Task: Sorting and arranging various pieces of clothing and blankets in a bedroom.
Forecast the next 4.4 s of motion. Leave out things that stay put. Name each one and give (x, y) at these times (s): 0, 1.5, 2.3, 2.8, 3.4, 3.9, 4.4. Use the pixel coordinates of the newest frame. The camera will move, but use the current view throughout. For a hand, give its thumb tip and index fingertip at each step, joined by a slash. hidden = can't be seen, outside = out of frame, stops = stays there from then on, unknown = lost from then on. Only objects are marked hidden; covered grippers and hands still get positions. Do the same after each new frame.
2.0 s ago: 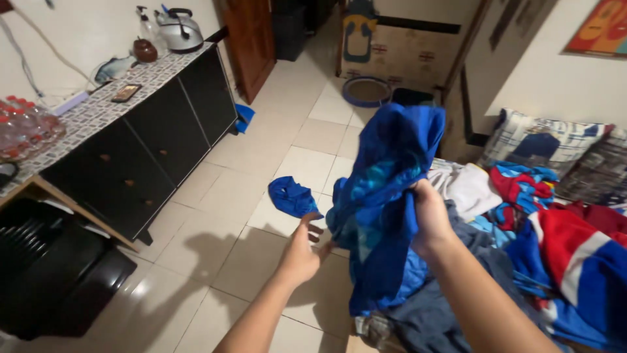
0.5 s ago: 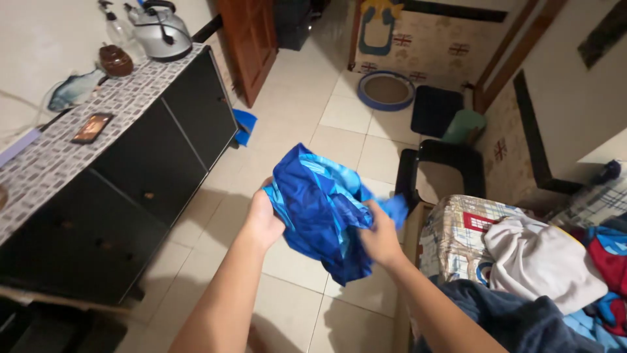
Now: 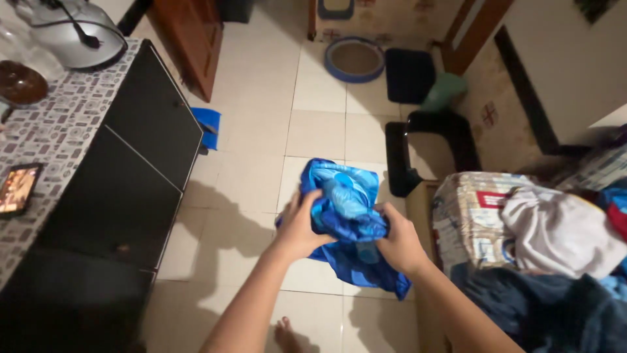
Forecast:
small blue floral cloth: (345, 218) (309, 232) (299, 225) (313, 203) hidden hidden hidden
left hand: (333, 238)/(320, 187) (284, 244)/(283, 232) (288, 239)/(288, 232) (291, 190)/(291, 179) (363, 68)/(362, 30) outside outside
right hand: (374, 231)/(375, 210) (340, 243)/(337, 236) (299, 240)/(307, 232) (341, 200)/(348, 193) (507, 102)/(541, 78) unknown

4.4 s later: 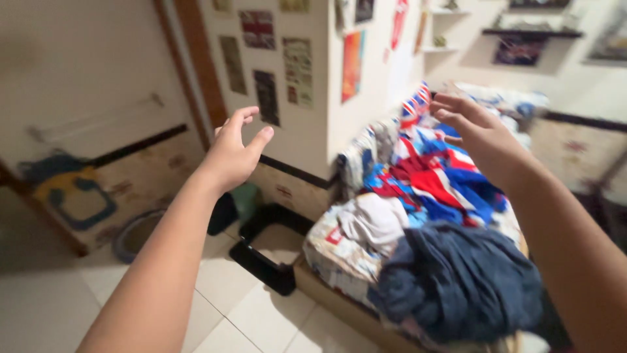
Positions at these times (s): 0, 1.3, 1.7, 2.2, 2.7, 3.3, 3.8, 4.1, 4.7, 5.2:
left hand: (269, 132)/(256, 110) outside outside outside outside outside (596, 87)/(581, 85) (579, 78)/(567, 76) (566, 68)/(555, 67) (537, 72)/(527, 72)
right hand: (442, 114)/(432, 100) outside outside outside outside outside outside outside outside/(624, 55) (587, 55)/(577, 57)

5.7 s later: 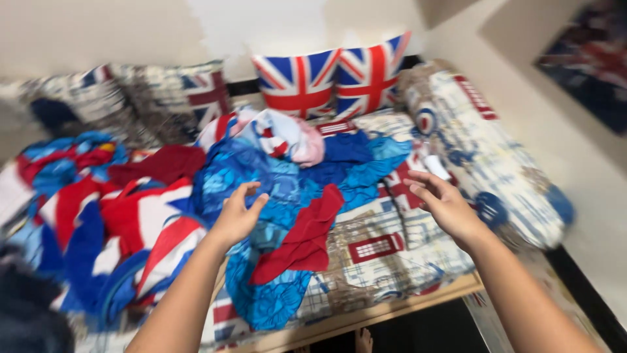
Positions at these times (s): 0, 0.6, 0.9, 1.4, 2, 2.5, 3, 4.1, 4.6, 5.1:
red cloth: (302, 238) (302, 238) (294, 234) (306, 233) (350, 217) stops
large blue floral sheet: (279, 208) (279, 208) (279, 208) (279, 208) (277, 217) (291, 194) (312, 142) (336, 147) (435, 126) (537, 153)
left hand: (265, 198)/(257, 184) (219, 250)/(206, 242) (239, 252)/(229, 245) (256, 251)/(247, 243) (259, 244)/(256, 247) (264, 154)/(263, 151) (260, 141)/(261, 147) (431, 85)/(425, 48) (373, 175)/(334, 107) (372, 116)/(371, 100)
right hand: (414, 187)/(407, 175) (302, 203)/(298, 197) (286, 233)/(281, 220) (316, 230)/(309, 223) (353, 209)/(352, 201) (328, 212)/(329, 169) (351, 87)/(345, 83) (393, 155)/(427, 96) (548, 54)/(511, 54) outside

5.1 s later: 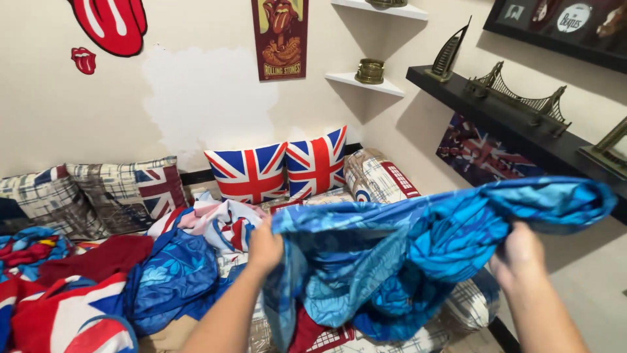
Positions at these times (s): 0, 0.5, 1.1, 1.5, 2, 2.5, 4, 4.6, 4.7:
large blue floral sheet: (411, 255) (328, 257) (298, 308) (346, 255) (351, 261) (358, 267) outside (158, 347) (141, 349)
left hand: (277, 231)/(277, 216) (205, 150)/(213, 143) (288, 229)/(290, 207) (313, 311)/(281, 255) (286, 237)/(287, 233) (377, 248)/(370, 237) (70, 311)/(67, 276) outside outside
right hand: (506, 213)/(489, 202) (433, 212)/(422, 211) (299, 264)/(297, 253) (388, 170)/(365, 173) (399, 217)/(400, 213) (351, 268)/(347, 252) (182, 321)/(240, 280) (250, 268)/(218, 259) (188, 279)/(164, 268)

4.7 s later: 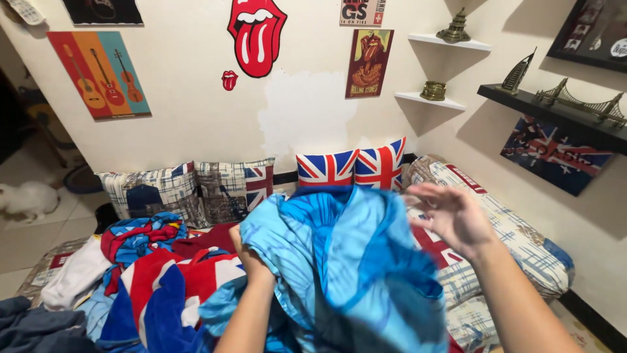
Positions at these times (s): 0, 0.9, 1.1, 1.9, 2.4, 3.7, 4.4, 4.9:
large blue floral sheet: (338, 270) (331, 248) (351, 243) (373, 253) (394, 251) (300, 258) (303, 241) (291, 202)
left hand: (255, 228)/(252, 226) (246, 222)/(235, 217) (293, 253)/(288, 224) (181, 216)/(192, 210) (340, 190)/(321, 163) (188, 71)/(187, 71) (82, 46)/(96, 48) (93, 109)/(95, 112)
right hand: (447, 184)/(416, 185) (424, 170)/(410, 174) (422, 156)/(409, 158) (566, 196)/(545, 195) (464, 134)/(451, 138) (419, 164)/(417, 167) (437, 231)/(437, 225) (493, 97)/(487, 95)

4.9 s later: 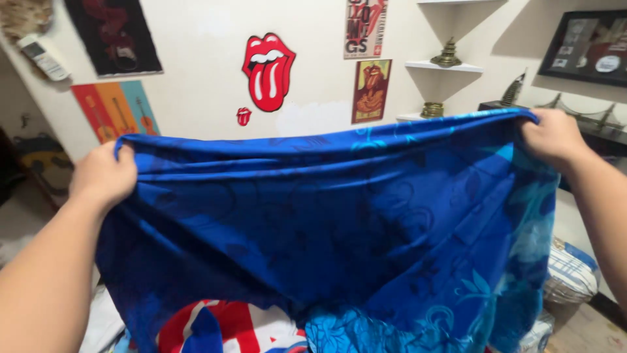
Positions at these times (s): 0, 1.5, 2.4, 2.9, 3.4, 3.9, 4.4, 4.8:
large blue floral sheet: (328, 235) (329, 328) outside outside outside outside hidden outside
left hand: (126, 147)/(125, 149) (222, 232)/(236, 224) outside outside outside unknown
right hand: (523, 123)/(516, 120) (419, 302)/(410, 299) outside/(18, 342) (198, 339)/(208, 334) outside outside outside outside

